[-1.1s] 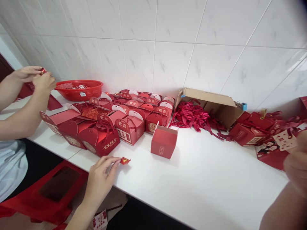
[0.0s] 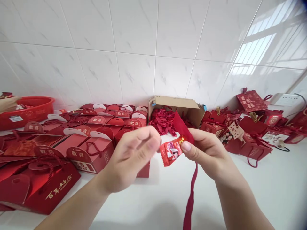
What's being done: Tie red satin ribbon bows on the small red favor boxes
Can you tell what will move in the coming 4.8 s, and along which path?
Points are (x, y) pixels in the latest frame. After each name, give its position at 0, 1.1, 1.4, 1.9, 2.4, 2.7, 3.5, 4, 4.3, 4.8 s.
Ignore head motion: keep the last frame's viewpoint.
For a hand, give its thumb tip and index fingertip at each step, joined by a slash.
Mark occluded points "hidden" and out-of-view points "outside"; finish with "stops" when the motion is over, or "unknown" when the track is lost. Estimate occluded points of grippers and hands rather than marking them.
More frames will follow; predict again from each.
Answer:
small red favor box: (143, 170) (143, 170) (142, 159) (144, 161) (142, 161) (142, 163) (142, 163) (142, 162) (144, 160) (150, 162)
red satin ribbon: (194, 176) (208, 160) (210, 158) (201, 162) (199, 164) (198, 168) (182, 164) (164, 161) (173, 139) (196, 152)
left hand: (159, 137)/(160, 153) (153, 127)/(149, 118) (155, 149)/(150, 137) (147, 156)/(154, 151) (149, 151)/(147, 152) (153, 153)/(151, 155) (154, 146)/(150, 152) (152, 132)/(151, 131) (143, 147)/(135, 135) (150, 143)/(146, 142)
right hand: (180, 143)/(181, 154) (232, 109)/(229, 118) (194, 115)/(194, 126) (171, 142)/(179, 150) (165, 146)/(173, 153) (163, 147)/(171, 154) (157, 144)/(162, 153) (159, 137)/(158, 140) (204, 117)/(198, 122) (242, 118)/(234, 125)

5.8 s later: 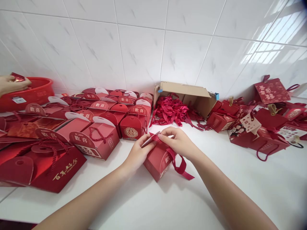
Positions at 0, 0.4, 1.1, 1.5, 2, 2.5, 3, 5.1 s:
small red favor box: (158, 160) (161, 164) (166, 166) (169, 156) (170, 159) stops
red satin ribbon: (173, 157) (175, 158) (180, 160) (203, 132) (192, 133) (165, 130) (153, 128) (175, 147)
left hand: (158, 140)/(158, 137) (161, 144)/(159, 140) (163, 146)/(161, 140) (165, 140)/(161, 136) (187, 125)/(184, 132) (167, 113)/(174, 111) (122, 72)/(125, 74) (135, 95)/(116, 72)
right hand: (158, 135)/(160, 141) (159, 140)/(158, 131) (161, 134)/(160, 138) (286, 110)/(291, 109) (216, 125)/(209, 119) unknown

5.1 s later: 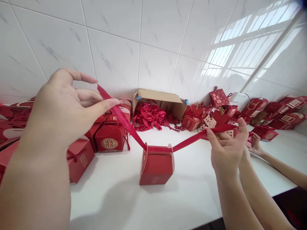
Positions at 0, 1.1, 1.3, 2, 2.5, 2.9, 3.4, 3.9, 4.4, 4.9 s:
small red favor box: (157, 165) (157, 165) (157, 165) (157, 165) (157, 165) (157, 168) (159, 169) (157, 168) (157, 169) (157, 174)
red satin ribbon: (158, 151) (169, 154) (169, 155) (170, 133) (170, 130) (156, 155) (158, 156) (157, 158) (157, 158) (159, 162)
left hand: (116, 106)/(92, 83) (169, 91)/(164, 95) (168, 91)/(162, 95) (169, 123)/(167, 112) (156, 121)/(154, 110) (101, 162)/(112, 158) (136, 161)/(132, 157) (156, 163)/(149, 166) (154, 161)/(144, 173) (149, 162)/(137, 170)
right hand: (207, 129)/(238, 120) (198, 107)/(195, 109) (197, 108)/(193, 109) (185, 127)/(175, 129) (198, 130)/(190, 125) (202, 158)/(201, 164) (187, 154)/(183, 148) (166, 165)/(176, 172) (168, 162)/(178, 173) (176, 160)/(184, 170)

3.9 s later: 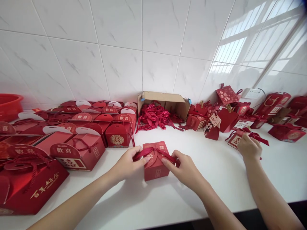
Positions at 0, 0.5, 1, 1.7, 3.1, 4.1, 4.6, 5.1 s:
small red favor box: (156, 161) (156, 161) (156, 166) (157, 167) (153, 167) stops
red satin ribbon: (156, 151) (156, 151) (157, 156) (167, 158) (158, 150) (155, 152) (155, 149) (152, 148)
left hand: (153, 155)/(148, 158) (151, 153)/(143, 164) (147, 154)/(138, 161) (161, 163)/(158, 155) (149, 146)/(149, 141) (169, 138)/(166, 142) (151, 145)/(149, 148) (152, 149)/(148, 149)
right hand: (163, 158)/(173, 166) (165, 156)/(175, 166) (173, 153)/(181, 164) (178, 164)/(177, 165) (157, 151)/(154, 153) (151, 154)/(154, 162) (156, 149)/(157, 154) (156, 150)/(154, 148)

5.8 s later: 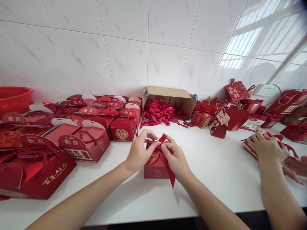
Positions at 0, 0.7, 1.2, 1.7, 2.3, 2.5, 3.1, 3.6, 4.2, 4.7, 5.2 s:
small red favor box: (156, 163) (154, 165) (152, 168) (155, 178) (156, 178) (155, 177) (155, 177) (155, 177) (155, 179) (155, 177) (155, 174)
red satin ribbon: (161, 144) (162, 148) (159, 147) (160, 156) (153, 159) (149, 163) (151, 162) (152, 161) (155, 160) (154, 160) (160, 157)
left hand: (157, 141)/(154, 140) (157, 151)/(158, 145) (153, 149)/(156, 151) (155, 155)/(159, 157) (154, 156)/(158, 148) (151, 152)/(158, 148) (151, 161)/(152, 159) (152, 167)/(144, 164) (158, 172)/(151, 165) (154, 158)/(145, 162) (159, 158)/(147, 156)
right hand: (161, 144)/(158, 154) (158, 147)/(154, 148) (163, 147)/(159, 144) (166, 164)/(165, 150) (166, 161)/(152, 160) (170, 168)/(148, 165) (167, 161)/(151, 166) (167, 162)/(150, 166) (164, 164)/(151, 167) (165, 167)/(161, 161) (168, 161)/(171, 159)

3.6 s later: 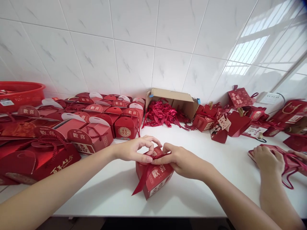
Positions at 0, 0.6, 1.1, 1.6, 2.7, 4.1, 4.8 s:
small red favor box: (154, 174) (154, 175) (155, 174) (155, 172) (155, 172) (215, 141) (225, 140)
red satin ribbon: (152, 160) (155, 159) (155, 159) (161, 157) (159, 154) (219, 132) (229, 130)
left hand: (153, 164)/(145, 160) (158, 169)/(152, 162) (155, 155)/(146, 159) (160, 156)/(148, 153) (161, 157)/(152, 157) (145, 146)/(144, 143) (144, 152)/(146, 149)
right hand: (167, 160)/(150, 163) (164, 162)/(152, 163) (165, 164)/(162, 159) (168, 159)/(171, 158) (169, 144)/(173, 145) (214, 139)/(220, 127) (186, 128)/(188, 127)

